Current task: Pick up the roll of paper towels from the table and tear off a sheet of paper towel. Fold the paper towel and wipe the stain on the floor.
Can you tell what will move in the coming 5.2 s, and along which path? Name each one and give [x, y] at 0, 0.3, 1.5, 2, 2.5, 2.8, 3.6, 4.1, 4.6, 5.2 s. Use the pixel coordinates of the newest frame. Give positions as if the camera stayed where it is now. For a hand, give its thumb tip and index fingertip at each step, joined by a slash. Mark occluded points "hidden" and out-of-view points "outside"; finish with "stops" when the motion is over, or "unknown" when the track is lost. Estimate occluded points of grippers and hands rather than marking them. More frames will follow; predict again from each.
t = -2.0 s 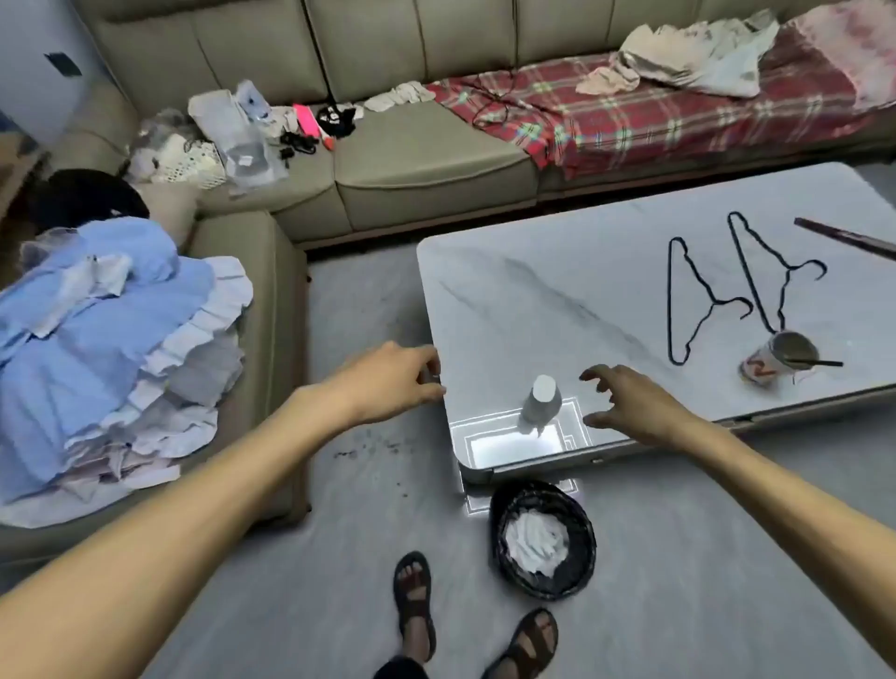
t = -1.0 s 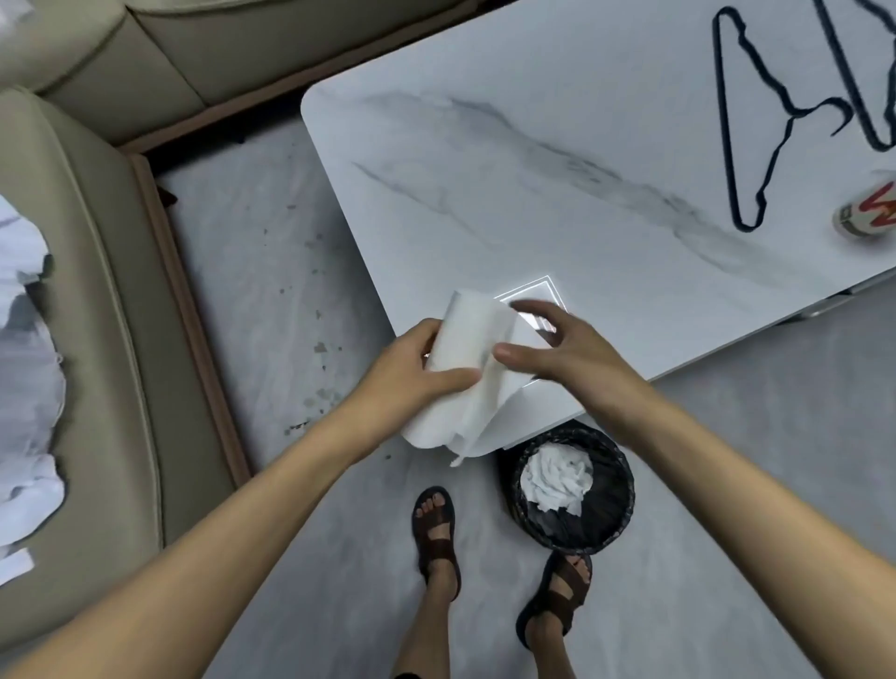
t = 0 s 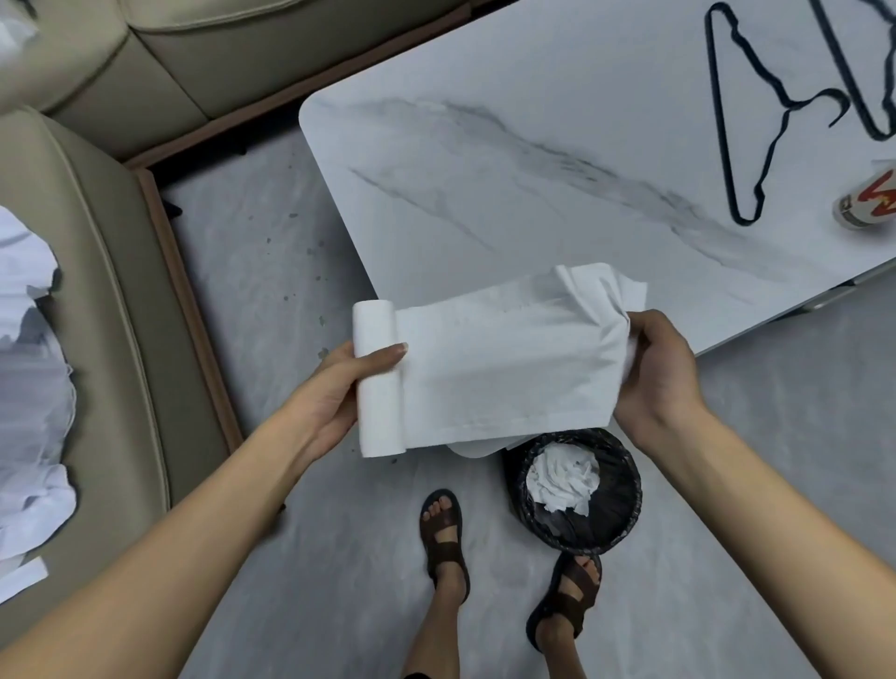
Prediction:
white paper towel roll: [378, 378] [354, 366] [344, 342] [353, 326] [361, 315] [368, 295] [485, 337] [512, 357] [493, 374] [471, 394]
white paper towel sheet: [518, 358] [512, 374] [499, 388] [471, 404] [444, 400] [454, 418] [643, 393] [661, 390] hidden hidden
left hand: [406, 350]/[411, 337] [391, 359]/[393, 330] [381, 346]/[382, 302] [392, 339]/[407, 306] [394, 315]/[392, 282] [408, 297]/[387, 263] [505, 355]/[488, 325] [536, 409]/[531, 322] unknown
right hand: [616, 322]/[608, 318] [623, 356]/[624, 357] [535, 373]/[507, 352] [413, 376]/[397, 350] [425, 352]/[421, 378] [420, 380]/[439, 410] [659, 374]/[668, 373] [661, 349]/[648, 348] unknown

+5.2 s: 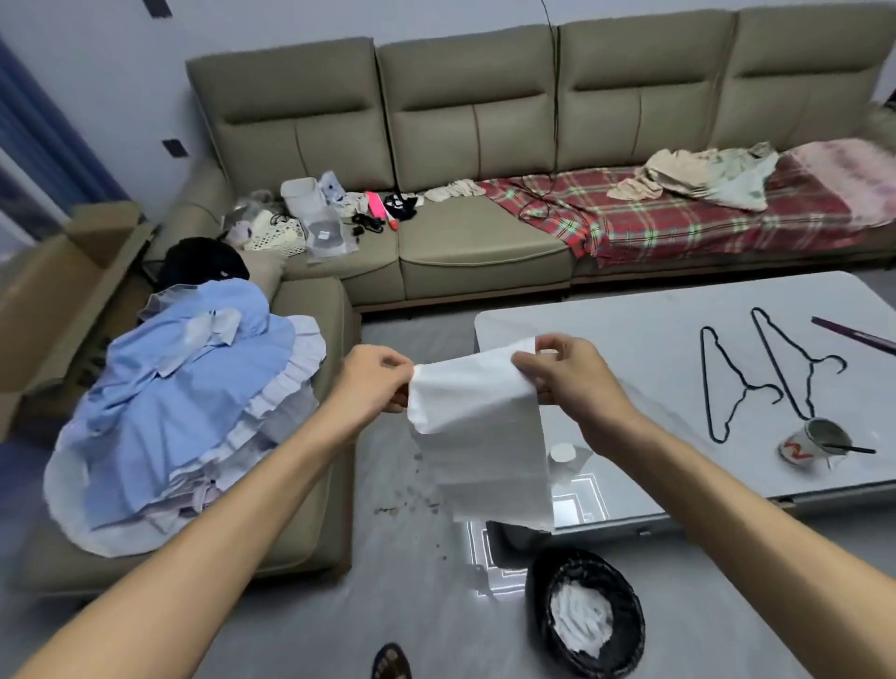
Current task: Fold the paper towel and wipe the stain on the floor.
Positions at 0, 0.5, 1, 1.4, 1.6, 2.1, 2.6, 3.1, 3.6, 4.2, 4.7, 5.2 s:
white paper towel sheet: [483, 431] [401, 394] [449, 394] [473, 375] [480, 371] [398, 343] [400, 320] [404, 292] [437, 352] [431, 339] [432, 310] [396, 346]
left hand: [415, 370]/[413, 371] [348, 364]/[355, 349] [411, 350]/[405, 367] [422, 335]/[417, 365] [426, 325]/[424, 334] [389, 285]/[390, 279] [361, 280]/[364, 263] [350, 233]/[351, 240] [382, 328]/[369, 288] [394, 325]/[394, 302] [411, 271]/[400, 281] [374, 331]/[372, 320]
right hand: [516, 358]/[519, 362] [445, 328]/[462, 295] [482, 307]/[478, 289] [517, 302]/[501, 295] [525, 303]/[510, 301] [462, 326]/[468, 289] [450, 289]/[448, 282] [444, 270]/[448, 270] [466, 291]/[458, 305] [458, 326]/[458, 309] [448, 298]/[455, 303] [400, 329]/[409, 342]

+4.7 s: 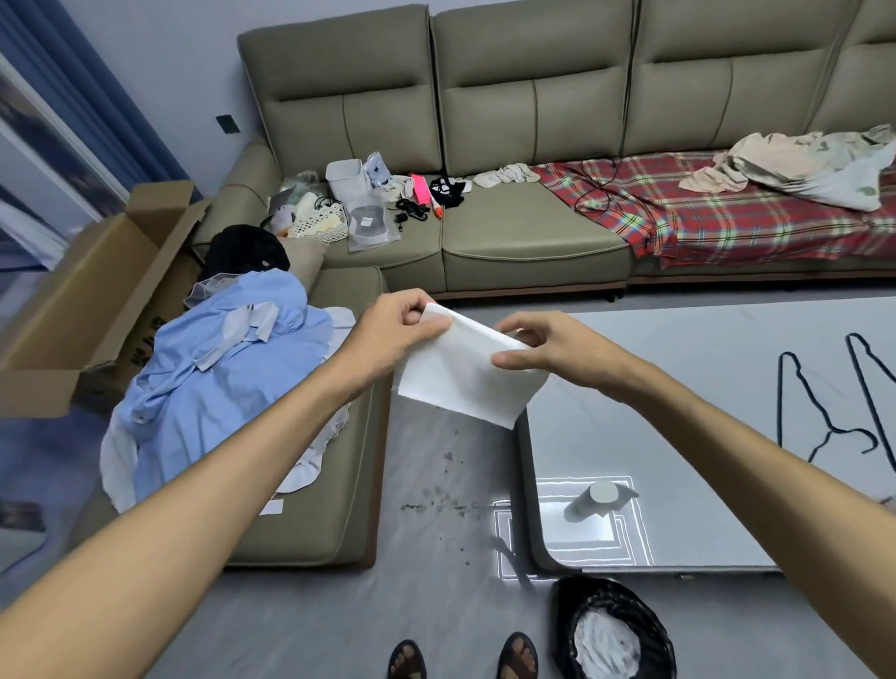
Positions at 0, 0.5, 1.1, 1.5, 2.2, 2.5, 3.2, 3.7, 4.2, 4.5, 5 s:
white paper towel sheet: [469, 367] [428, 381] [469, 337] [478, 323] [494, 309] [494, 313] [504, 322] [485, 323] [457, 366] [457, 360] [461, 346]
left hand: [447, 319]/[434, 328] [405, 361]/[404, 346] [389, 326]/[389, 326] [424, 315]/[423, 315] [438, 350]/[434, 344] [444, 338]/[438, 334] [442, 337]/[439, 336] stops
right hand: [488, 358]/[497, 361] [433, 364]/[442, 378] [476, 328]/[473, 330] [484, 317]/[482, 322] [489, 316]/[489, 313] [504, 323]/[498, 311] [502, 330]/[501, 325] [494, 333]/[480, 324] [464, 368]/[453, 365] [468, 356]/[455, 357] [459, 345]/[461, 341]

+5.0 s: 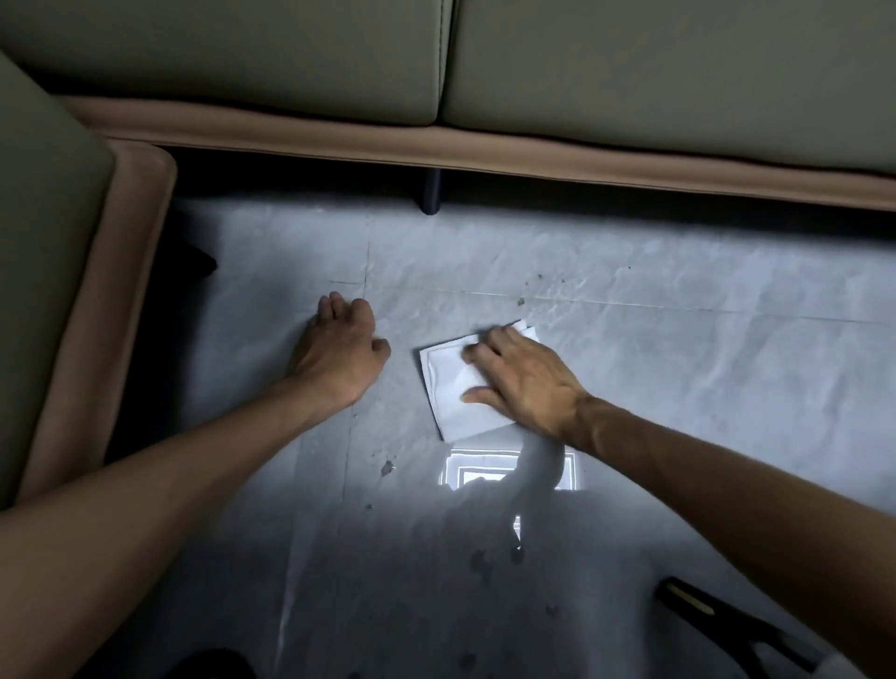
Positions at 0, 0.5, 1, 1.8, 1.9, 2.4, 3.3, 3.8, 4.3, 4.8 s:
white paper towel sheet: [473, 381] [320, 465] [456, 365] [495, 321] [501, 327] [574, 313] [471, 275] [477, 250] [562, 328] [481, 414]
left hand: [372, 336]/[359, 324] [289, 325]/[282, 318] [382, 332]/[379, 316] [421, 338]/[414, 309] [419, 339]/[415, 311] [417, 343]/[415, 315] [320, 379]/[314, 353] [293, 435]/[274, 388] [296, 470]/[278, 432] [315, 561]/[304, 525]
right hand: [465, 382]/[473, 355] [333, 477]/[310, 458] [475, 368]/[470, 356] [513, 348]/[501, 322] [520, 331]/[506, 314] [615, 324]/[616, 313] [472, 289]/[470, 280] [453, 267]/[456, 258] [564, 329]/[568, 340] [510, 433]/[509, 420]

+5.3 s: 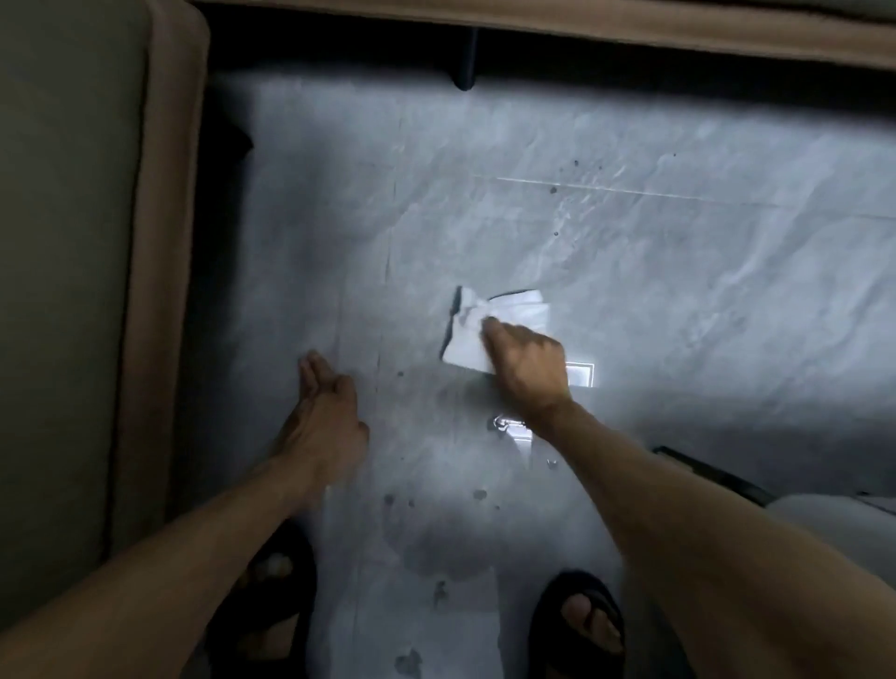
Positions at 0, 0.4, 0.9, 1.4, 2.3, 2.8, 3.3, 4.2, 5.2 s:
white paper towel sheet: [493, 329] [571, 372] [518, 295] [482, 285] [533, 421] [542, 449] [302, 505] [422, 453] [363, 507]
left hand: [352, 415]/[330, 368] [349, 421]/[327, 373] [324, 515]/[302, 491] [328, 511]/[312, 486] [354, 492]/[317, 469] [343, 496]/[317, 474] [291, 563]/[278, 543] [309, 562]/[294, 522] [350, 558]/[299, 524]
right hand: [491, 347]/[490, 334] [571, 370]/[566, 382] [504, 302]/[504, 303] [487, 296]/[483, 297] [553, 450]/[556, 449] [546, 464]/[551, 465] [330, 511]/[341, 512] [427, 469]/[421, 474] [370, 518]/[373, 530]

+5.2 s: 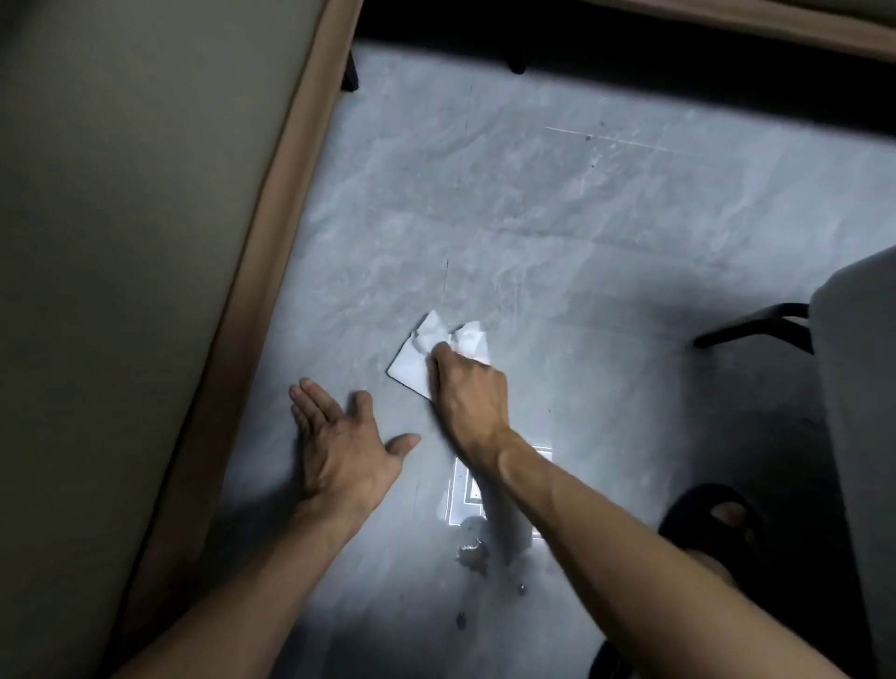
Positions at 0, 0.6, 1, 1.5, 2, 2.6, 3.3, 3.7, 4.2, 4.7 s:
white paper towel sheet: [437, 356] [503, 353] [625, 443] [691, 417] [552, 372] [484, 362] [444, 450] [655, 421] [597, 472] [554, 496]
left hand: [414, 425]/[358, 398] [415, 430]/[355, 399] [416, 432]/[358, 401] [415, 430]/[363, 410] [365, 534]/[349, 511] [344, 546]/[340, 513] [391, 548]/[388, 511] [378, 565]/[371, 526] [380, 571]/[376, 541] [368, 627]/[357, 587]
right hand: [442, 370]/[446, 380] [505, 366]/[514, 370] [622, 453]/[618, 456] [655, 421]/[658, 419] [561, 384]/[557, 381] [489, 384]/[485, 378] [460, 468]/[466, 477] [628, 433]/[626, 427] [598, 492]/[593, 505] [536, 501]/[530, 507]

